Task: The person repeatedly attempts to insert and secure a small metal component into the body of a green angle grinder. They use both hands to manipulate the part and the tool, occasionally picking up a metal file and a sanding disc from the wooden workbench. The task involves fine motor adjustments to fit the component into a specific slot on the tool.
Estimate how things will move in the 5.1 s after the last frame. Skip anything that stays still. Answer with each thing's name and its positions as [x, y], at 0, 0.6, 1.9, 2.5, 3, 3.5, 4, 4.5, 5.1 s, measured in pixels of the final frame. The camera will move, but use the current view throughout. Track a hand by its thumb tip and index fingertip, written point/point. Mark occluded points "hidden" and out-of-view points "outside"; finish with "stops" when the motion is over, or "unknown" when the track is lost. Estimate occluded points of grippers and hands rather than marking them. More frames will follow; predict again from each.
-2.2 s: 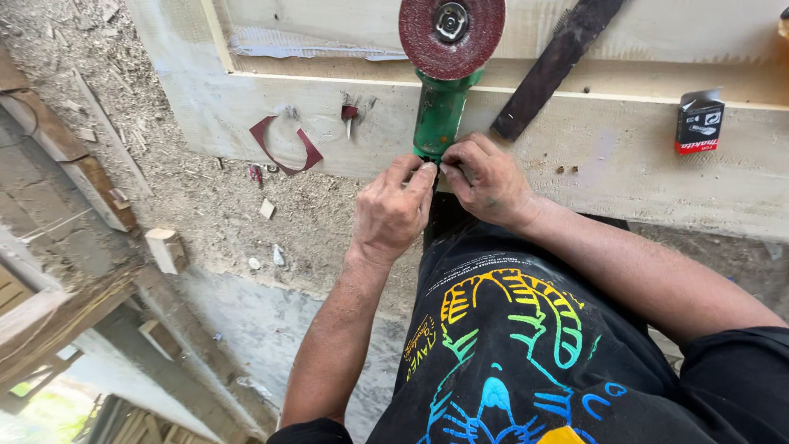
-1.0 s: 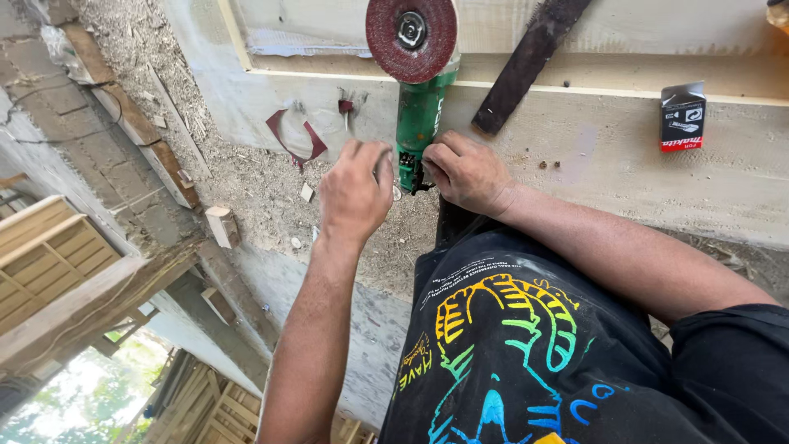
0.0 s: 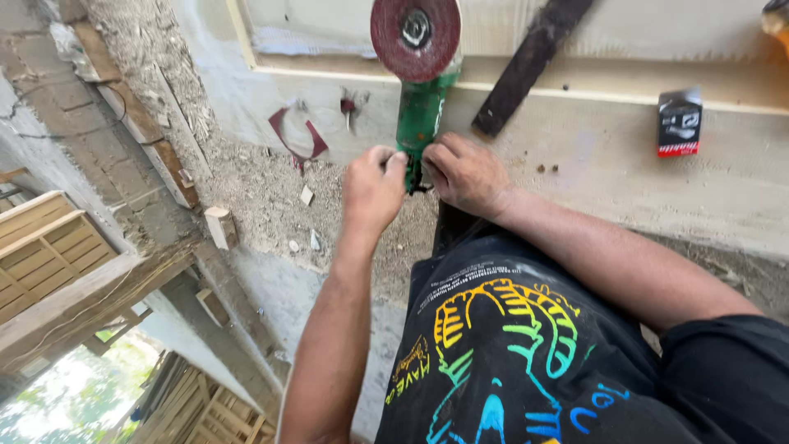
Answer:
green angle grinder: [422, 101] [415, 99] [358, 111] [331, 103] [331, 103] [331, 103] [331, 103] [358, 115] [498, 269]
small folded red sandpaper piece: [348, 109] [348, 109] [348, 109] [348, 109] [318, 90] [230, 38] [147, 67] [213, 120] [241, 139]
left hand: [398, 151]/[395, 153] [405, 153]/[398, 150] [375, 178]/[369, 156] [266, 130]/[267, 115] [301, 107]/[286, 85] [225, 47]/[222, 31] [158, 71]/[160, 55] [233, 113]/[234, 103] [277, 132]/[258, 94]
right hand: [423, 160]/[424, 150] [422, 165]/[423, 152] [390, 158]/[408, 134] [408, 156]/[434, 138] [446, 193]/[464, 186] [453, 205]/[474, 198] [462, 199]/[479, 194] [340, 62]/[436, 9] [505, 261]/[733, 177]

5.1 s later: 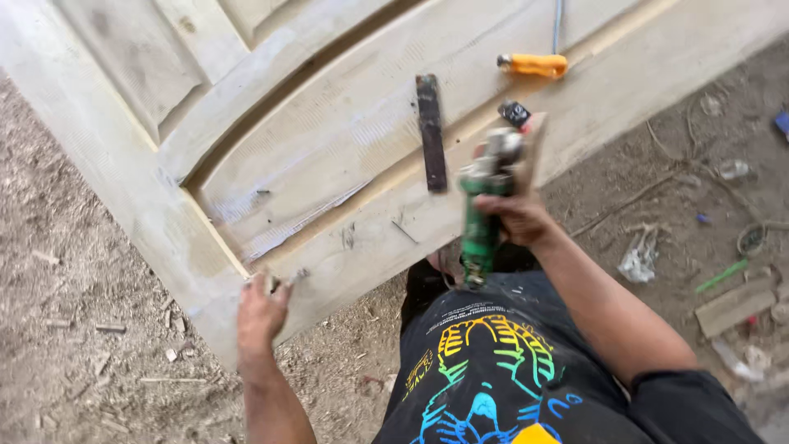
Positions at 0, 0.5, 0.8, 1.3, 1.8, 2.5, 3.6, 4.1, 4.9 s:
green angle grinder: [485, 207] [592, 122] [583, 112] [768, 90] [780, 129] outside hidden [137, 275] outside
black plastic grinder end cover: hidden hidden hidden [482, 243] [482, 243] [562, 256] [304, 344] [317, 399] [303, 309]
small folded red sandpaper piece: [271, 285] [106, 414] stops
black power cord: hidden [489, 206] [506, 224] [654, 190] outside [657, 180] [345, 241] [294, 266] [303, 258]
left hand: [290, 281]/[265, 266] [408, 238]/[397, 227] [510, 238]/[495, 198] [543, 278]/[540, 280] [637, 190]/[625, 193] [551, 244]/[565, 249] [263, 371]/[281, 363] [274, 424]/[285, 402] [273, 337]/[289, 323]
right hand: [484, 202]/[533, 125] [582, 109]/[579, 101] [584, 99]/[568, 91] outside outside [527, 36]/[534, 28] unknown

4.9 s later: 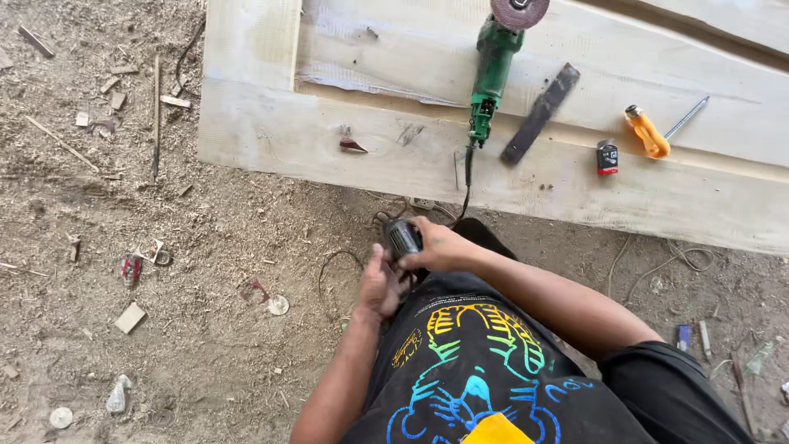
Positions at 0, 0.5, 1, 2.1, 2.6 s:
green angle grinder: [494, 68] [494, 68] [494, 68] [494, 68] [510, 101]
black plastic grinder end cover: [402, 241] [485, 278] [471, 276] [451, 231] [460, 237]
black power cord: [467, 197] [356, 290] [468, 218] [485, 181] [466, 197]
left hand: [378, 241]/[402, 241] [236, 294]/[244, 293] [441, 289]/[436, 254] [469, 245]/[443, 220] [482, 249]/[454, 231]
right hand: [403, 270]/[408, 224] [502, 298]/[481, 264] [490, 289]/[460, 262] [468, 227]/[461, 191] [491, 89]/[519, 84]

